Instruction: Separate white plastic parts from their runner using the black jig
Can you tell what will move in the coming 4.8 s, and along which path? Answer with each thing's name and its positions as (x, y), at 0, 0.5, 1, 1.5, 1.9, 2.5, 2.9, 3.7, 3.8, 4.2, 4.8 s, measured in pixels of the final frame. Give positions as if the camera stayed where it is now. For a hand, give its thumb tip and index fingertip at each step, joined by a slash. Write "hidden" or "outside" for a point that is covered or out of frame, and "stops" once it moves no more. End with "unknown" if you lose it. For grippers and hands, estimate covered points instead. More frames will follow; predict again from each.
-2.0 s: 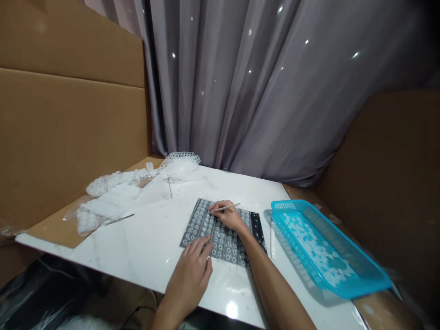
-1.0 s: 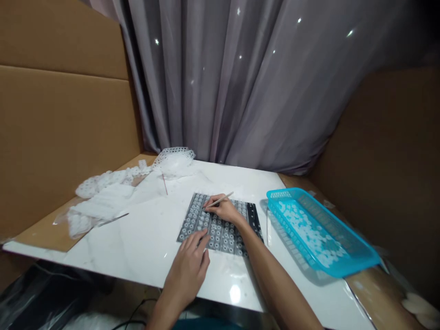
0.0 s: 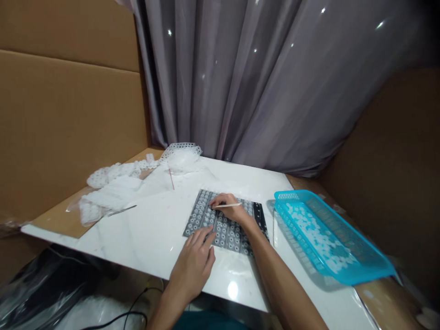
right hand: (215, 207)/(214, 210) (211, 204)/(212, 207) (211, 210)/(216, 211) (212, 211)/(215, 214) (212, 210)/(210, 214) (209, 214)/(215, 215) (209, 216)/(214, 216) (210, 213)/(214, 213) (210, 216)/(214, 215) (210, 216)/(215, 216) (210, 209)/(214, 210)

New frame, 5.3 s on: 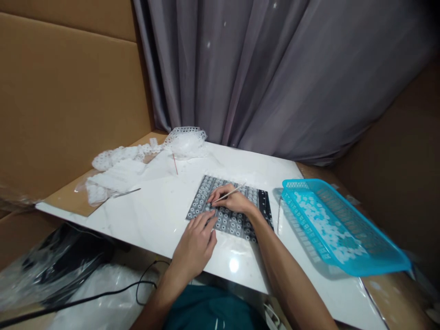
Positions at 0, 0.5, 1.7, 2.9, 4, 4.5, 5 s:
white pen-like tool: (228, 194) (223, 207) (222, 210) (222, 214) (223, 211) (220, 209) (222, 202)
left hand: (213, 231)/(221, 217) (213, 231)/(220, 218) (212, 233)/(220, 227) (209, 244)/(218, 230) stops
right hand: (211, 205)/(216, 205) (213, 206)/(211, 209) (212, 208)/(210, 213) (207, 214)/(207, 219) (204, 219)/(210, 223) (201, 217)/(207, 221) (202, 211)/(209, 212)

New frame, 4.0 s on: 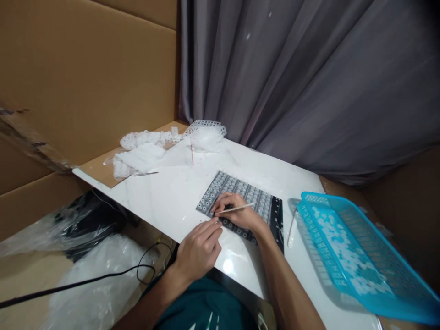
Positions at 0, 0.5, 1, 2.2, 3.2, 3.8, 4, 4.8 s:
white pen-like tool: (234, 209) (232, 207) (236, 200) (236, 205) (233, 207) (234, 209) (234, 206) (257, 190)
right hand: (214, 213)/(220, 217) (212, 211)/(217, 216) (214, 205)/(221, 208) (214, 213)/(221, 215) (213, 212)/(218, 215) (213, 213)/(220, 217) (212, 211)/(219, 216) (235, 186)/(237, 191)

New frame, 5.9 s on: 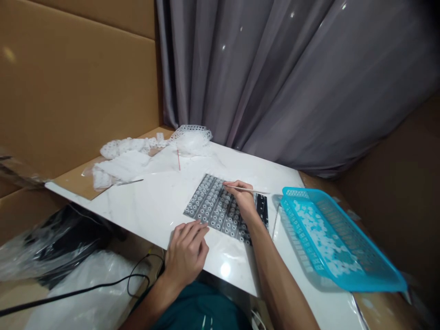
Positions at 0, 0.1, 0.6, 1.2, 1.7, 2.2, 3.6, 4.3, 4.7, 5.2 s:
white pen-like tool: (245, 190) (245, 189) (239, 188) (248, 183) (297, 191) (238, 249) (296, 125) (283, 115) (298, 109) (321, 99)
translucent white sheet of plastic parts: (223, 206) (223, 206) (223, 206) (223, 206) (223, 206) (225, 205) (246, 147) (240, 144) (244, 135) (259, 127)
left hand: (202, 237)/(212, 229) (202, 237)/(212, 229) (201, 237)/(212, 229) (201, 237)/(212, 230) (191, 220)/(201, 213) (196, 215)/(201, 216) (230, 122)/(234, 119) (234, 113)/(229, 118) (235, 101)/(231, 105) (236, 103)/(232, 103)
right hand: (227, 187)/(229, 188) (227, 186)/(229, 188) (227, 185)/(228, 185) (243, 176)/(239, 179) (290, 189)/(272, 197) (244, 239)/(240, 237) (291, 133)/(293, 129) (277, 126)/(280, 125) unknown

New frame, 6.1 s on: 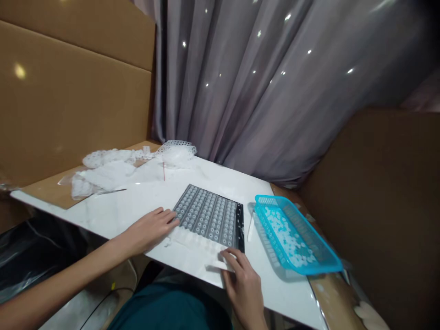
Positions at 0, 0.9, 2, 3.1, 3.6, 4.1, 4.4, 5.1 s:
white pen-like tool: (227, 268) (238, 260) (237, 258) (244, 257) (245, 260) (245, 257) stops
left hand: (161, 227)/(177, 227) (164, 229)/(172, 219) (165, 225)/(171, 220) (169, 223)/(171, 220) (168, 223)/(170, 219) (166, 223)/(164, 228) (165, 224)/(162, 232) (166, 224)/(166, 228)
right hand: (227, 271)/(218, 252) (231, 257)/(228, 248) (232, 253)/(232, 245) (238, 253)/(237, 244) (236, 254)/(239, 242) stops

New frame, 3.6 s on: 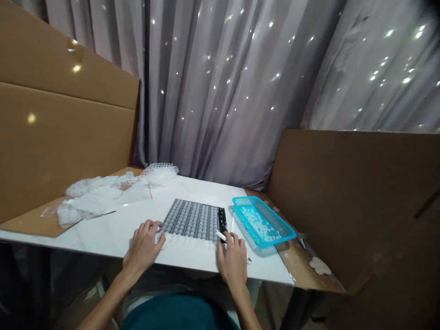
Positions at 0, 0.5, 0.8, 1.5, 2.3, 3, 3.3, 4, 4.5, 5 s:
white pen-like tool: (230, 243) (230, 240) (229, 241) (230, 239) (227, 241) (226, 242) (226, 242) (226, 243) (224, 241) (220, 237)
left hand: (162, 231)/(163, 227) (160, 231)/(159, 235) (159, 231)/(158, 239) (161, 231)/(161, 235) (161, 231)/(163, 223) (162, 233)/(163, 228) (162, 232)/(163, 229) (161, 231)/(163, 223) (169, 236)/(172, 229) (173, 228)/(177, 225)
right hand: (223, 240)/(224, 231) (224, 240)/(224, 230) (224, 240)/(224, 230) (223, 240)/(225, 231) (222, 241)/(221, 233) (222, 241)/(219, 234) (222, 241)/(219, 234) (222, 240)/(219, 234) (217, 244)/(216, 234) (217, 238)/(211, 235)

